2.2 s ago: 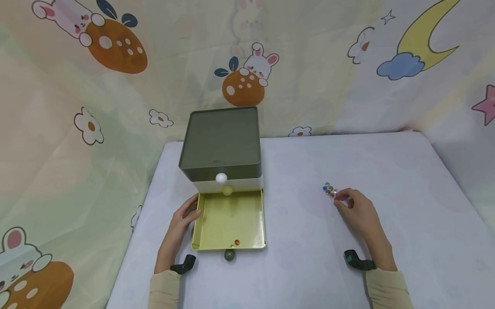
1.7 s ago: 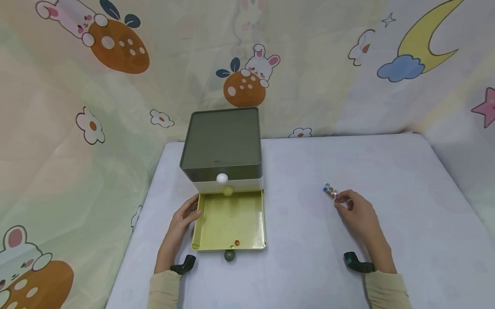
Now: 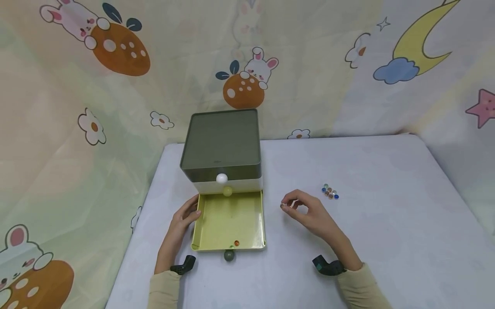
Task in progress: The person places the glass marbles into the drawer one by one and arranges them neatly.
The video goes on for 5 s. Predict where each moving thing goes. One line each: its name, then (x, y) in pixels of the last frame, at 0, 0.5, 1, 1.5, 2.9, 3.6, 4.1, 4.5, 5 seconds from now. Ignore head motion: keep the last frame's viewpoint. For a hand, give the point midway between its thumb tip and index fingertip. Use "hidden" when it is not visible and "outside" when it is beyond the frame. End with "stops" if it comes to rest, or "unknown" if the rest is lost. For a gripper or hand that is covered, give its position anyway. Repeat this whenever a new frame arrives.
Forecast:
red-brown swirl glass marble: (283, 204) (263, 209) (246, 214) (238, 211) (236, 213) (230, 242) stops
right hand: (284, 208) (263, 214) (247, 218) (238, 215) (238, 218) (242, 214) (257, 211) (271, 207) (291, 204)

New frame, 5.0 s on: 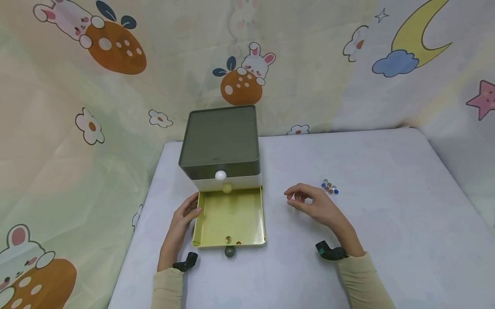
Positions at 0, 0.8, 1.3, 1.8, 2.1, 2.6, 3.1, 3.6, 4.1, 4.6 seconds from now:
dark blue glass marble: (336, 191) (336, 191) (336, 191) (336, 191) (336, 191) (336, 193) (336, 193) (336, 191) (324, 188) (302, 191)
right hand: (290, 200) (334, 191) (347, 194) (343, 196) (343, 196) (342, 197) (340, 197) (340, 193) (326, 191) (304, 193)

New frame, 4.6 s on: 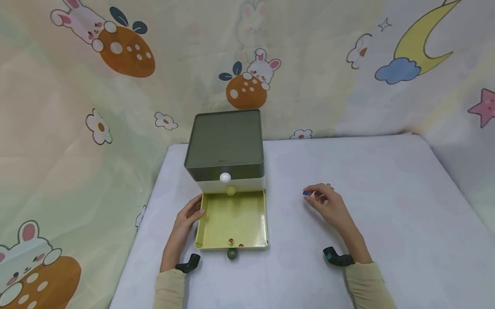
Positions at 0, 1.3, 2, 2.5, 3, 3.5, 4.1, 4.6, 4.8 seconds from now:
dark blue glass marble: (306, 193) (260, 199) (242, 206) (237, 208) (236, 211) (238, 211) (238, 228) (237, 246) (237, 246)
right hand: (308, 196) (261, 203) (243, 209) (239, 212) (237, 216) (240, 214) (237, 215) (240, 220) (243, 219)

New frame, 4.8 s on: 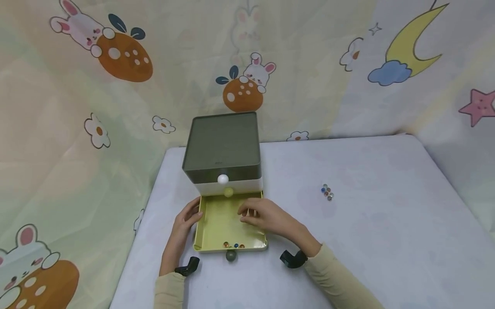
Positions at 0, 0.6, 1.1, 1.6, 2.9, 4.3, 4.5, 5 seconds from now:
right hand: (241, 220) (268, 207) (296, 198) (317, 193) (332, 197) (332, 199) (332, 201) (333, 196)

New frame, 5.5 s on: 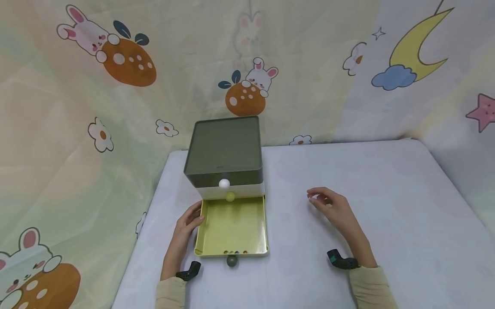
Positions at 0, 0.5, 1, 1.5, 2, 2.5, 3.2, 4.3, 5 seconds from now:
clear white-swirl glass marble: (309, 195) (281, 200) (251, 211) (239, 221) (239, 224) (240, 234) (241, 249) stops
right hand: (311, 198) (282, 203) (253, 215) (241, 224) (242, 228) (246, 229) (243, 226) (281, 204) (314, 193)

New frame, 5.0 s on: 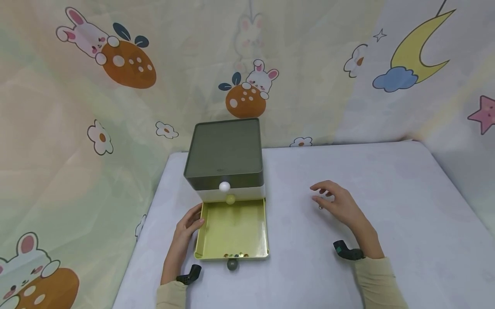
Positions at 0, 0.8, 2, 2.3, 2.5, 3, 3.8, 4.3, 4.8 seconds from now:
amber swirl glass marble: hidden hidden (325, 202) (325, 199) (325, 198) (326, 186) (290, 196) (268, 209) (249, 222)
right hand: (315, 195) (327, 199) (327, 201) (328, 199) (328, 199) (328, 187) (291, 199) (269, 213) (249, 226)

